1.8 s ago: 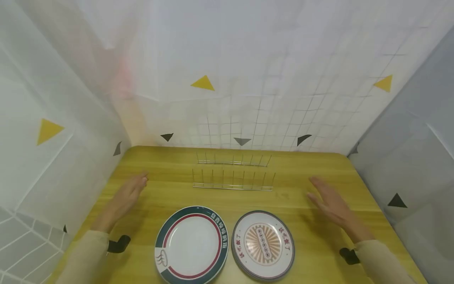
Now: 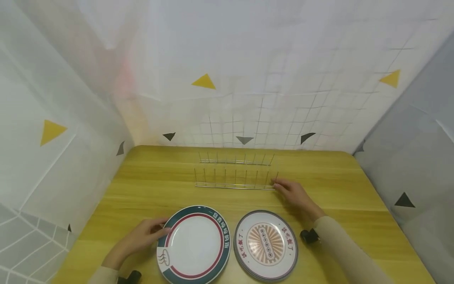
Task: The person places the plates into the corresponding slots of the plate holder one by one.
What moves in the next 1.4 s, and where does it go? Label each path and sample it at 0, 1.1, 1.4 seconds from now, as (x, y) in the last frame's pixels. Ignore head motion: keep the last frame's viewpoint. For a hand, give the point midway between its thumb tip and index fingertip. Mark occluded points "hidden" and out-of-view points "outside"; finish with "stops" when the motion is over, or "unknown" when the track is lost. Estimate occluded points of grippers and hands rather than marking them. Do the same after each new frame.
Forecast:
white plate with green rim and red ring: (193, 245) (188, 243) (181, 235)
left hand: (177, 227) (171, 218) (165, 209)

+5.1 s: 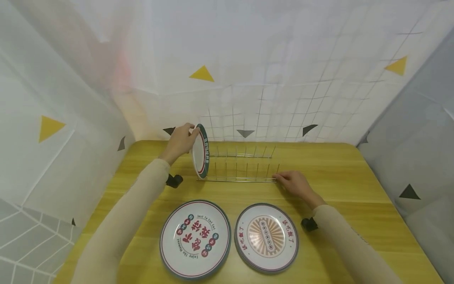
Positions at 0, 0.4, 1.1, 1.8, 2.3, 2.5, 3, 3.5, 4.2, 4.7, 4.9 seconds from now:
white plate with red Chinese characters: (195, 239) (195, 239) (195, 239) (195, 239) (195, 239) (196, 238) (195, 238) (193, 237) (182, 231) (180, 205) (182, 182)
left hand: (202, 128) (201, 129) (193, 142) (178, 187) (180, 210) (179, 215) (179, 217) (178, 215) (168, 204) (163, 181) (163, 161)

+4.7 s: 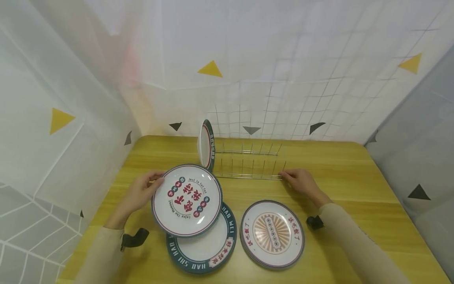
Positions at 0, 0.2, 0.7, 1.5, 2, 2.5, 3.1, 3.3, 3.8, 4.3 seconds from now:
white plate with red Chinese characters: (187, 200) (189, 178) (198, 136) (210, 132) (217, 137) (222, 139) (226, 149) stops
left hand: (170, 177) (170, 157) (180, 117) (199, 111) (211, 117) (219, 120) (228, 132) stops

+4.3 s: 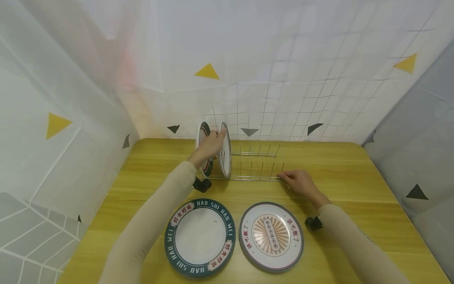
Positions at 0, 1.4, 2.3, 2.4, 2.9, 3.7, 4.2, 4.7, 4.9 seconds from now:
left hand: (227, 131) (199, 164) (179, 199) (180, 203) (181, 218) stops

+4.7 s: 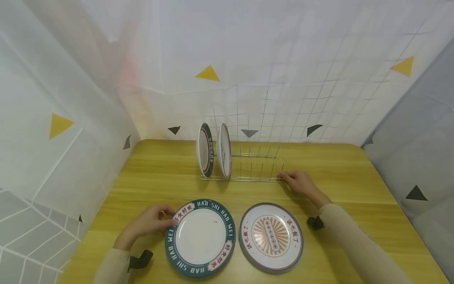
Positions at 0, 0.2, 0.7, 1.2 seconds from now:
left hand: (182, 220) (181, 220) (181, 218) (179, 210)

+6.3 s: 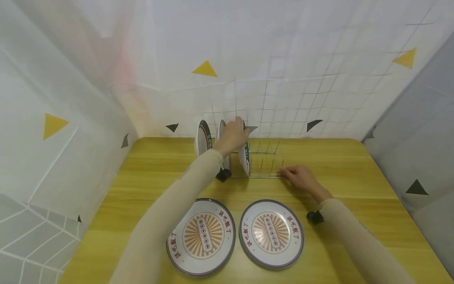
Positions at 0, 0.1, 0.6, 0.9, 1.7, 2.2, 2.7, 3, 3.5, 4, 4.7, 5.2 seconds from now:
white plate with orange sunburst: (201, 237) (201, 237) (201, 237) (201, 237) (201, 237) (201, 237) (201, 237) (201, 237) (201, 237) (198, 236) (184, 232) (183, 212)
left hand: (250, 127) (250, 126) (249, 125) (248, 127) (247, 128) (239, 138) (204, 161) (183, 178) (180, 213) (180, 218) (166, 213) (163, 200)

